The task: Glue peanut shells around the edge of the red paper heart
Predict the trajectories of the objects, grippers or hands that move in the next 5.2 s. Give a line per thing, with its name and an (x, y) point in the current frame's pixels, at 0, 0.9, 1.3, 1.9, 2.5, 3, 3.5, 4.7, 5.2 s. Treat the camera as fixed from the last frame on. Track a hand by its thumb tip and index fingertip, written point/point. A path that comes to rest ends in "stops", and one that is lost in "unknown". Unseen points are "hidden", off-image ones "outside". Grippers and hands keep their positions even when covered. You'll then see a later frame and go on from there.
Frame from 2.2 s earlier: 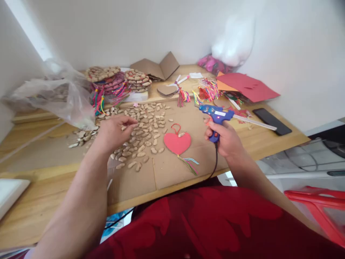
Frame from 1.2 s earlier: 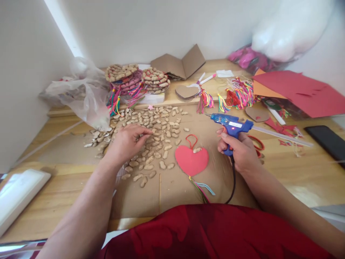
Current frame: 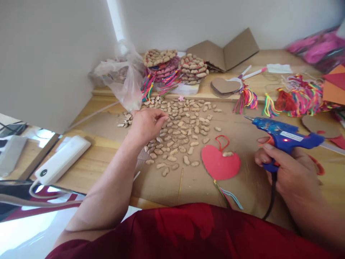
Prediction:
left hand: (165, 117)/(165, 120) (163, 118)/(167, 116) (164, 119)/(168, 117) (165, 121)/(174, 115) (176, 123)/(178, 122) (195, 142)/(199, 142) (197, 144)/(205, 137) (224, 153)/(235, 148) unknown

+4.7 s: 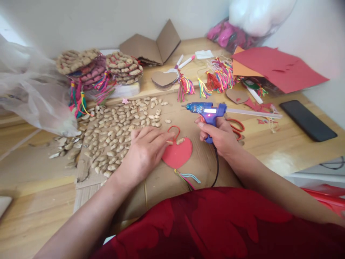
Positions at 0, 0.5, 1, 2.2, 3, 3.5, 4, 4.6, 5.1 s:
peanut shell: (181, 141) (181, 141) (181, 141) (181, 141) (181, 141) (181, 141) hidden hidden (155, 132)

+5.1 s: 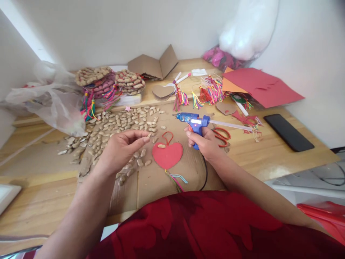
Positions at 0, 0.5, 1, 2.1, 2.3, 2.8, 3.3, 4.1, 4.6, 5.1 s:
blue hot glue gun: (195, 122) (198, 147) (189, 174) (186, 171) stops
peanut shell: (149, 135) (134, 156) (139, 166) (140, 170) (140, 171) (142, 171) (140, 171) (140, 172) (140, 170) (142, 169)
left hand: (153, 139)/(150, 136) (134, 158)/(141, 156) (138, 170)/(142, 171) (137, 175)/(143, 174) (137, 176)/(144, 174) (138, 175)/(145, 174) (135, 176)/(143, 173) (136, 175)/(143, 172) stops
right hand: (185, 131)/(188, 132) (187, 162)/(190, 166) (180, 193)/(182, 188) (177, 188)/(182, 197) (178, 186)/(184, 196) (176, 185)/(183, 194) (176, 185)/(178, 188) (176, 187)/(183, 196) stops

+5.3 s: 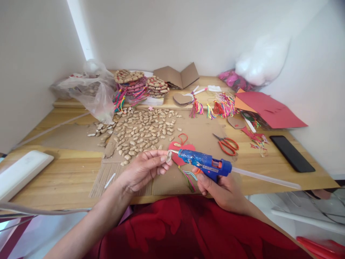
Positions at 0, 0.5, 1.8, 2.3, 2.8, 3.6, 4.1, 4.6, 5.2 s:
right hand: (198, 172)/(193, 177) (196, 172)/(193, 176) (197, 168)/(196, 178) (197, 168)/(199, 180) (198, 170)/(196, 175) (197, 170)/(199, 180) (196, 170)/(201, 184) stops

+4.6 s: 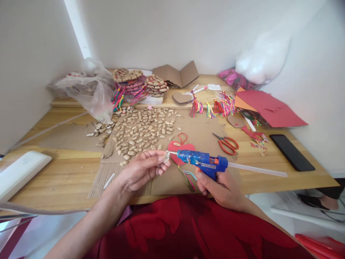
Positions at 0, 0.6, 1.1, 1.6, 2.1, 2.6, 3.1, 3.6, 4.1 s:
right hand: (196, 171)/(201, 184) (196, 171)/(200, 185) (195, 170)/(200, 184) (195, 171)/(196, 180) (195, 175)/(197, 185) (196, 173)/(199, 184) (195, 172)/(195, 178) (196, 172)/(202, 189) (196, 173)/(202, 189)

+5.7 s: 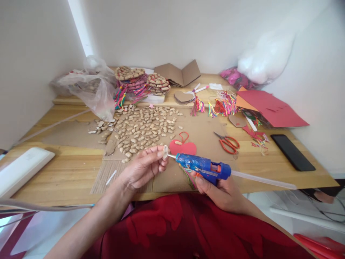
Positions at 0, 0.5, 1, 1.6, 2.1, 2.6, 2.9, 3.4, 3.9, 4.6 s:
blue hot glue gun: (203, 166) (201, 167) (200, 166) (200, 166) (201, 167) (201, 167) (201, 166) (202, 162) (218, 135) (201, 137)
peanut shell: (165, 152) (166, 151) (166, 150) (166, 151) (165, 151) (165, 151) (165, 150) (162, 147) (182, 139) hidden
left hand: (167, 153)/(165, 155) (165, 151)/(164, 154) (167, 153)/(165, 153) (166, 152)/(164, 153) (166, 152)/(163, 154) (165, 152)/(163, 155) (165, 151)/(163, 154) (162, 149)/(159, 153) (183, 142)/(180, 141) (186, 146)/(184, 148)
right hand: (195, 179)/(196, 182) (194, 182)/(200, 189) (194, 180)/(200, 189) (194, 179)/(201, 188) (195, 180)/(201, 188) (194, 179)/(200, 188) (194, 179)/(201, 187) (194, 172)/(198, 181) (206, 143)/(209, 140) (194, 149)/(197, 139)

